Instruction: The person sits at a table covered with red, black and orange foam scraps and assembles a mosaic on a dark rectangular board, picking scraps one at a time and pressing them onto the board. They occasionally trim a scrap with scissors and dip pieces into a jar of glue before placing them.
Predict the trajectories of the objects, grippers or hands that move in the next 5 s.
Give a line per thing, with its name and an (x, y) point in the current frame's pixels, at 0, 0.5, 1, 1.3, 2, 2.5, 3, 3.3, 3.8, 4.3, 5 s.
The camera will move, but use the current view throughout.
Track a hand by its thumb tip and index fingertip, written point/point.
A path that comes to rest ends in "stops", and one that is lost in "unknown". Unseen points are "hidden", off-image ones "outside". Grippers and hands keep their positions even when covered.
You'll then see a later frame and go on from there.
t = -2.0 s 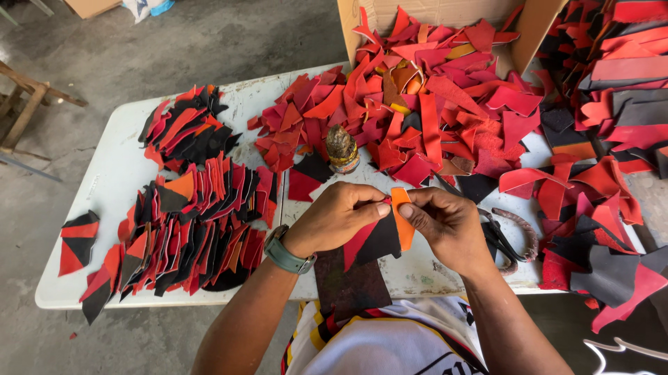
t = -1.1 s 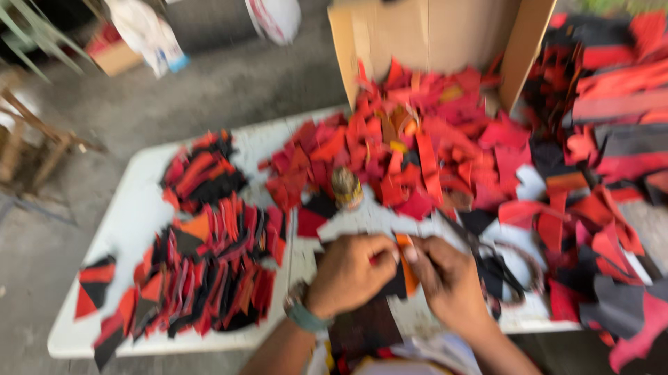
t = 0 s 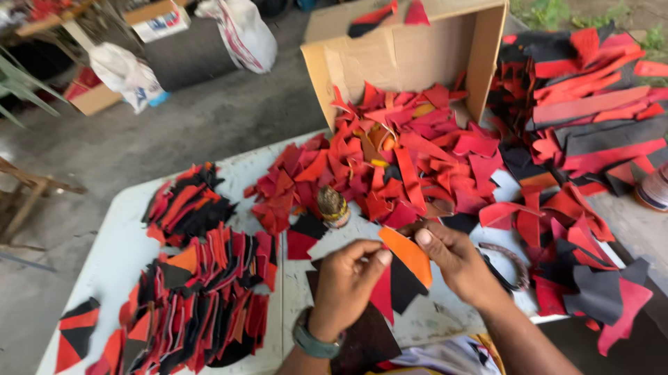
red, black and orange patchwork piece: (400, 273) (391, 279) (402, 274) (400, 275) (384, 237) (375, 238) (373, 270) (382, 281) (389, 274) (383, 297) (357, 291)
left hand: (385, 258)/(384, 256) (392, 249)/(391, 245) (394, 247)/(394, 248) (392, 251)/(392, 248) (380, 252)/(376, 240) (384, 256)/(370, 236) (335, 257)/(364, 247) (385, 273)/(386, 259) (384, 258)/(381, 257) (380, 275)/(378, 276) (357, 318)/(349, 292)
right hand: (420, 238)/(410, 250) (398, 247)/(395, 242) (411, 237)/(403, 239) (404, 246)/(403, 245) (411, 244)/(405, 236) (405, 255)/(401, 249) (405, 283)/(403, 269) (406, 263)/(403, 249) (403, 256)/(399, 249) (399, 274)/(396, 269) (374, 333)/(368, 285)

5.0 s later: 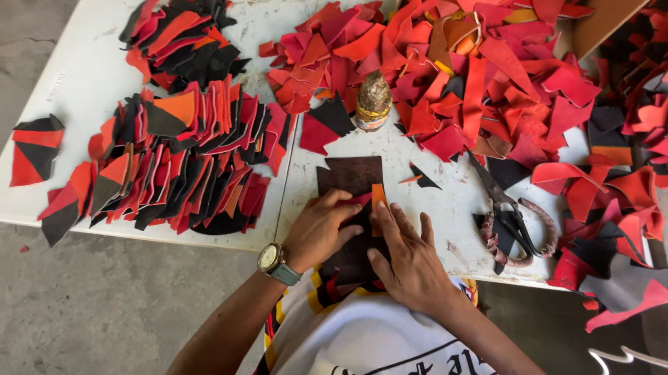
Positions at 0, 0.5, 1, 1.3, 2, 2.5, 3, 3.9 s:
red, black and orange patchwork piece: (369, 207) (368, 212) (368, 204) (376, 198) (355, 205) (355, 205) (349, 210) (347, 212)
left hand: (360, 232)/(359, 205) (360, 233)/(364, 197) (360, 224)/(353, 187) (372, 195)/(362, 180) (359, 198)/(354, 183) (364, 198)/(364, 180) (353, 203)/(353, 184) (346, 199)/(339, 189)
right hand: (376, 252)/(386, 205) (398, 251)/(392, 217) (380, 233)/(396, 189) (411, 222)/(428, 177) (395, 260)/(405, 218) (373, 253)/(379, 215) (373, 252)/(372, 220) (370, 264)/(364, 232)

